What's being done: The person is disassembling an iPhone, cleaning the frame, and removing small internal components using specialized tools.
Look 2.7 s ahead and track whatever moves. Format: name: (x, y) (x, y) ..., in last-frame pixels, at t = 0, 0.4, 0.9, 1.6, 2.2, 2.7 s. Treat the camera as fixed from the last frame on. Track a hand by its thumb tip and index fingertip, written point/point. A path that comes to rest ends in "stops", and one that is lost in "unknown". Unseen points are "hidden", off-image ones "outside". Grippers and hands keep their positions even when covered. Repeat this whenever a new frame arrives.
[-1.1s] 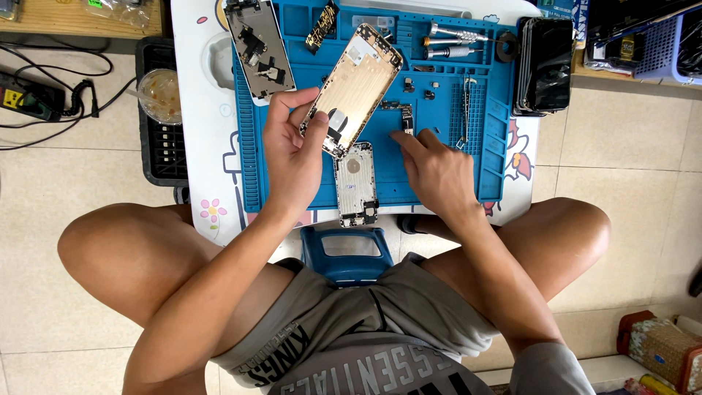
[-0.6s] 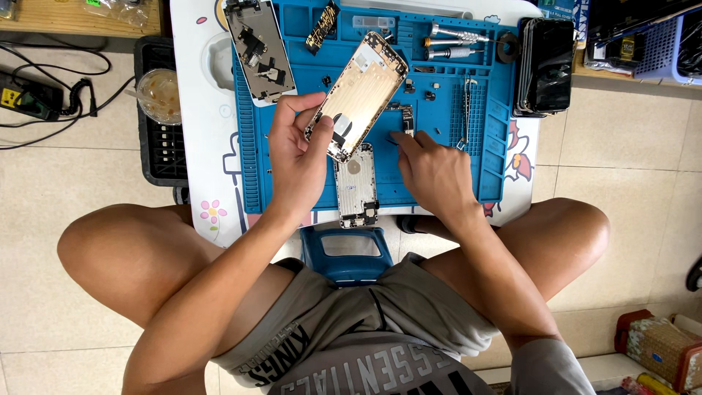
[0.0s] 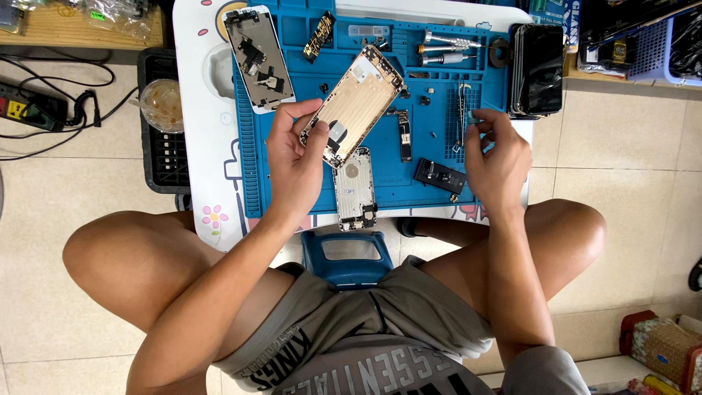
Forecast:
gold iPhone back housing: (351, 105) (355, 115) (358, 122) (365, 129) (364, 122) (378, 118)
left hand: (322, 126)/(320, 105) (322, 123)/(324, 103) (327, 123)/(323, 108) (337, 129)/(341, 110) (333, 125)/(330, 109) (355, 135)/(346, 108)
right hand: (476, 129)/(474, 116) (490, 126)/(496, 114) (487, 126)/(492, 113) (485, 130)/(491, 113) (487, 132)/(496, 120) (492, 132)/(485, 117)

